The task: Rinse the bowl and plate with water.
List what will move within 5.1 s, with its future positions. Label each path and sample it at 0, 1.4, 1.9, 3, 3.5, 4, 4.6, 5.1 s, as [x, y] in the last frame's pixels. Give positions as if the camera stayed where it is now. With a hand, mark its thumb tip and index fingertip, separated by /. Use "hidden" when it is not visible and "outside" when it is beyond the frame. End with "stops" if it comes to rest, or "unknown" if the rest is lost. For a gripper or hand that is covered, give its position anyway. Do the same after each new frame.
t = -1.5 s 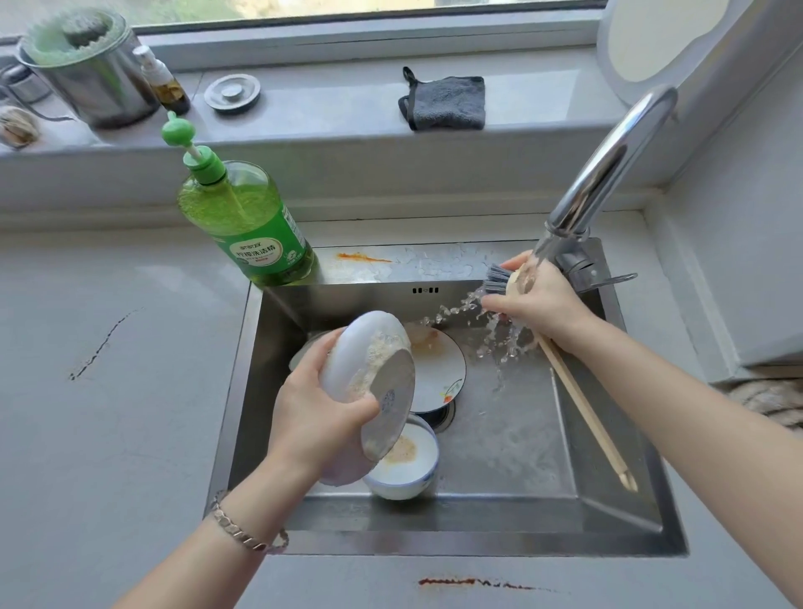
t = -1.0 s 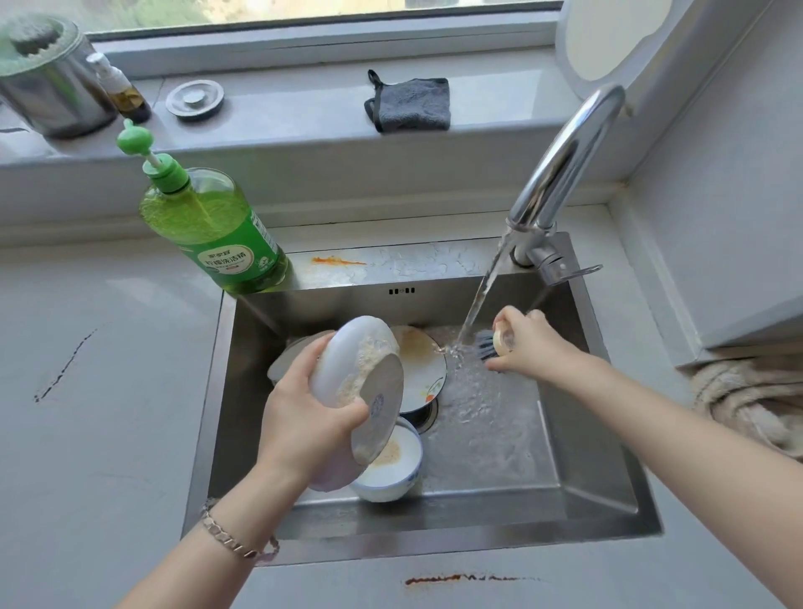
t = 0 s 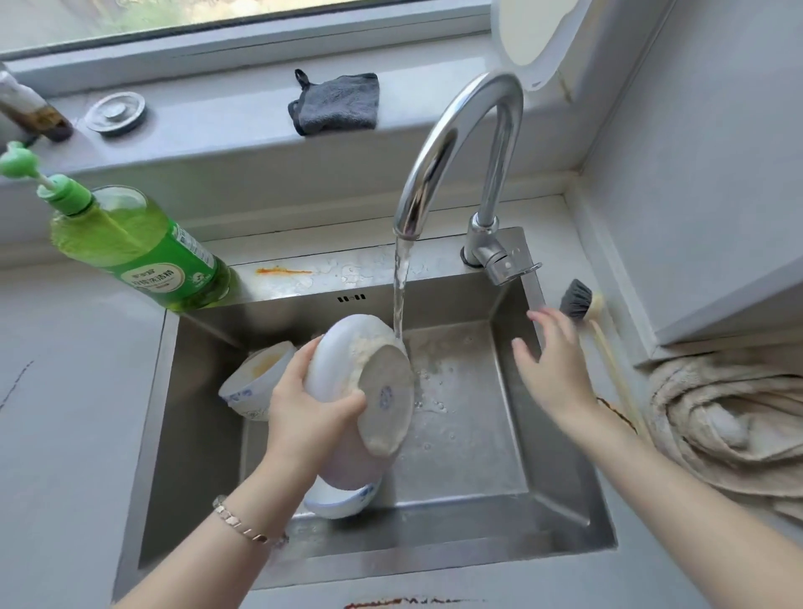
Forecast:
white plate with orange flower pattern: [364, 399] [439, 349] [360, 341] [381, 409] [411, 350] [389, 379] [360, 374] [389, 374]
left hand: [359, 389]/[334, 332] [392, 345]/[383, 333] [304, 340]/[305, 341] [332, 419]/[336, 387] [338, 345]/[359, 341] [303, 355]/[327, 349] [280, 345]/[308, 349] [338, 348]/[344, 362]
right hand: [520, 337]/[531, 310] [482, 343]/[488, 322] [388, 327]/[405, 296] [428, 475]/[433, 407] [468, 323]/[465, 298] [427, 335]/[427, 299] [385, 378]/[380, 334] [393, 430]/[376, 414]

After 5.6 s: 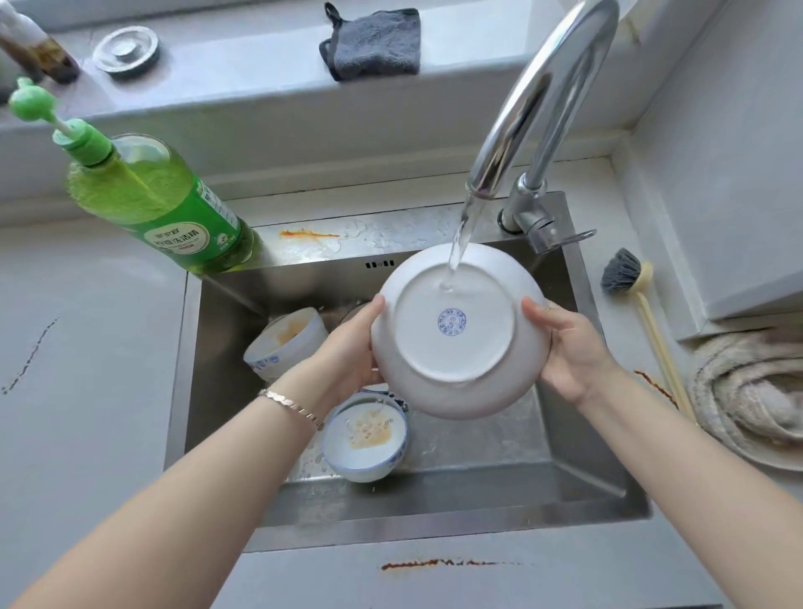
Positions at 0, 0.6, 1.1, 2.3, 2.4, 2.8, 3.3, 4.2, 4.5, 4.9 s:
white plate with orange flower pattern: [459, 329] [356, 292] hidden [465, 372] [469, 377] [438, 366] [477, 411] stops
white plate with orange flower pattern: [373, 337] [373, 337] [373, 337] [373, 337] [373, 337] [373, 337] [345, 332] [392, 346] [383, 324] [367, 392]
left hand: [384, 298]/[409, 316] [339, 294]/[342, 294] [397, 371]/[416, 353] [362, 396]/[372, 390] [360, 396]/[370, 389] [341, 401]/[351, 395] [309, 401]/[322, 392] [354, 332]/[374, 333] [338, 327]/[360, 325] [342, 349]/[343, 359]
right hand: [519, 304]/[496, 288] [422, 285]/[438, 253] [491, 425]/[503, 390] [531, 409]/[533, 383] [534, 413]/[535, 389] [502, 401]/[502, 381] [409, 376]/[413, 358] [431, 327]/[452, 279] [361, 400]/[346, 344] [436, 445]/[412, 426]

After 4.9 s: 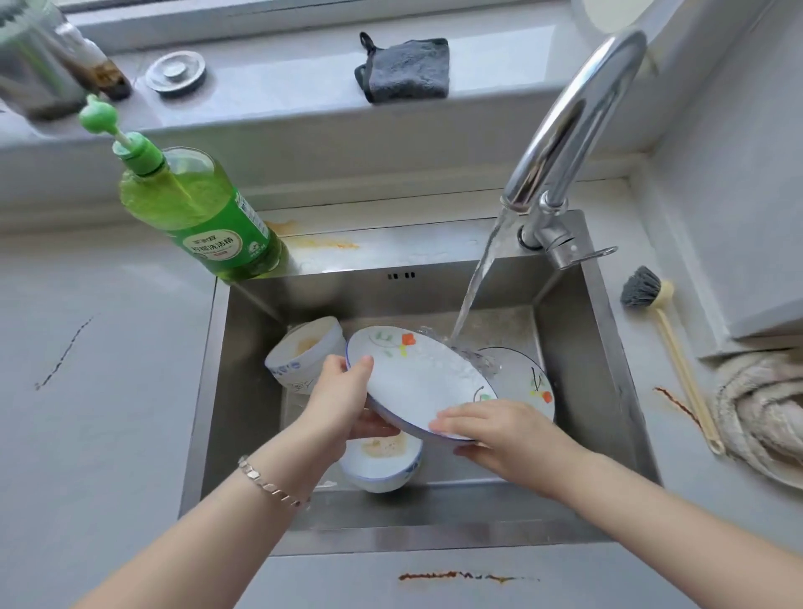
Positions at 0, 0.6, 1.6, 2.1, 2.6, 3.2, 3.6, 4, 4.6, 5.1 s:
white plate with orange flower pattern: [422, 382] [453, 349] [383, 332] [509, 312] [470, 387] [466, 330] [477, 336] [539, 407] [503, 398] [502, 402]
left hand: [368, 354]/[368, 365] [367, 322]/[392, 343] [342, 341]/[323, 333] [455, 329]/[438, 311] [414, 383]/[427, 393] [401, 340]/[407, 290] [400, 349]/[404, 332] [363, 401]/[372, 389] [372, 423]/[380, 413] [355, 435]/[367, 423]
right hand: [458, 453]/[435, 433] [500, 343]/[494, 332] [423, 328]/[429, 312] [552, 326]/[562, 283] [512, 409]/[501, 378] [519, 362]/[504, 338] [536, 348]/[522, 313] [562, 379]/[546, 352] [546, 429]/[554, 407] [536, 432]/[538, 412]

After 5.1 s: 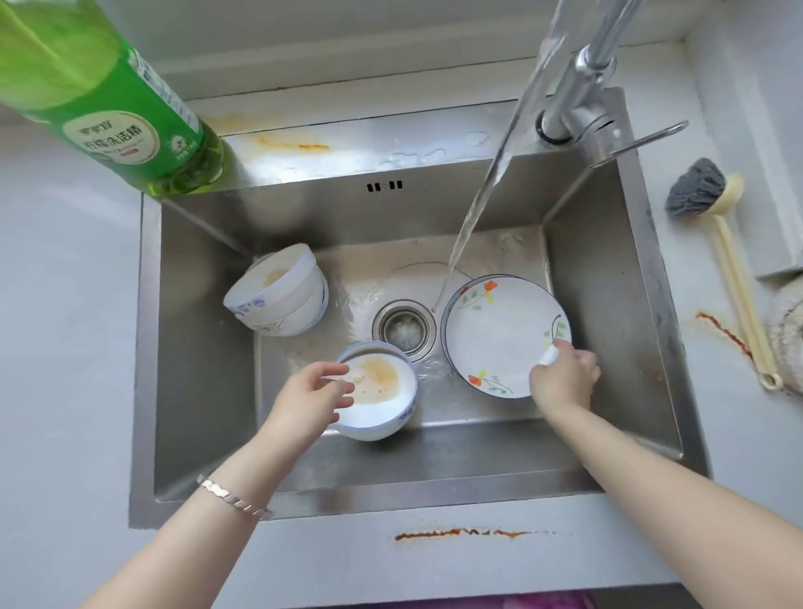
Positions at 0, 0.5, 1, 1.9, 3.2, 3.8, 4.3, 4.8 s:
white bowl with blue rim: [374, 393] [367, 395] [325, 334] [316, 328] [439, 293] [387, 303] [471, 237] [521, 251]
left hand: [336, 383]/[349, 368] [280, 393]/[293, 379] [289, 336]/[294, 320] [287, 304]/[291, 263] [394, 251]/[424, 229] [341, 248]/[359, 290] [421, 206]/[435, 233] [490, 228]/[472, 221]
right hand: [546, 369]/[547, 346] [408, 405]/[406, 399] [381, 358]/[374, 342] [420, 372]/[401, 315] [495, 283]/[379, 253] [383, 331]/[446, 329] [544, 184]/[500, 194] [558, 244]/[555, 236]

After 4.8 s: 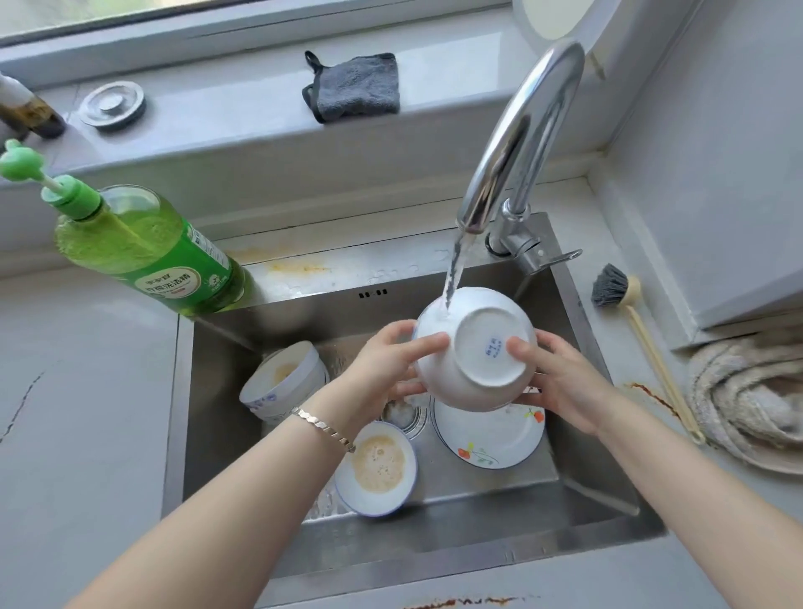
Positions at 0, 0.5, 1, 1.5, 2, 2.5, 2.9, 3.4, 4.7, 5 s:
white bowl with blue rim: [474, 349] [409, 328] [446, 354] [442, 397] [498, 412] [487, 410] stops
white bowl with blue rim: [375, 468] [375, 468] [375, 468] [375, 468] [375, 468] [375, 468] [369, 468] [358, 457] [388, 339] [327, 371]
left hand: [447, 337]/[436, 328] [350, 293]/[386, 327] [408, 377]/[402, 306] [340, 441]/[346, 428] [346, 461]/[354, 452] [352, 461]/[361, 453] [311, 483]/[318, 471] [291, 478]/[292, 463] [337, 309]/[353, 304] [277, 385]/[298, 338]
right hand: [497, 345]/[502, 332] [421, 371]/[439, 305] [493, 385]/[469, 352] [431, 388]/[452, 343] [529, 420]/[528, 414] [520, 428]/[519, 403] [408, 465]/[416, 462] [407, 453]/[396, 446] [453, 403]/[401, 386] [469, 390]/[431, 376]

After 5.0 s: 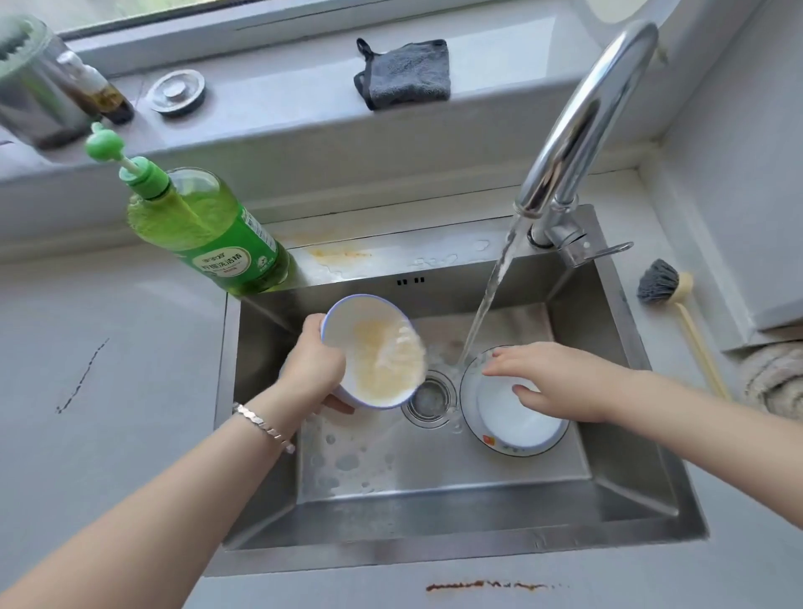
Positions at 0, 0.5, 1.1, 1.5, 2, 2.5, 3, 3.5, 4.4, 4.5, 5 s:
white bowl with blue rim: [371, 352] [302, 334] [456, 340] [440, 357] [425, 355] [446, 358] [466, 330] [483, 322] [457, 357] [472, 359] [471, 395]
left hand: [323, 362]/[344, 319] [263, 373]/[301, 300] [391, 352]/[428, 291] [379, 369]/[415, 312] [383, 355]/[394, 339] [409, 294]/[425, 328] [423, 276]/[447, 306] [416, 270]/[447, 289] [422, 328]/[442, 340] [426, 356]/[435, 334] [392, 390]/[404, 372]
right hand: [509, 379]/[471, 363] [506, 394]/[474, 379] [528, 363]/[487, 355] [511, 374]/[469, 369] [450, 421]/[469, 402] [454, 282]/[454, 308] [476, 267]/[461, 252] [515, 284]/[491, 304] [469, 392]/[481, 318] [482, 412]/[496, 324] [489, 388]/[501, 341]

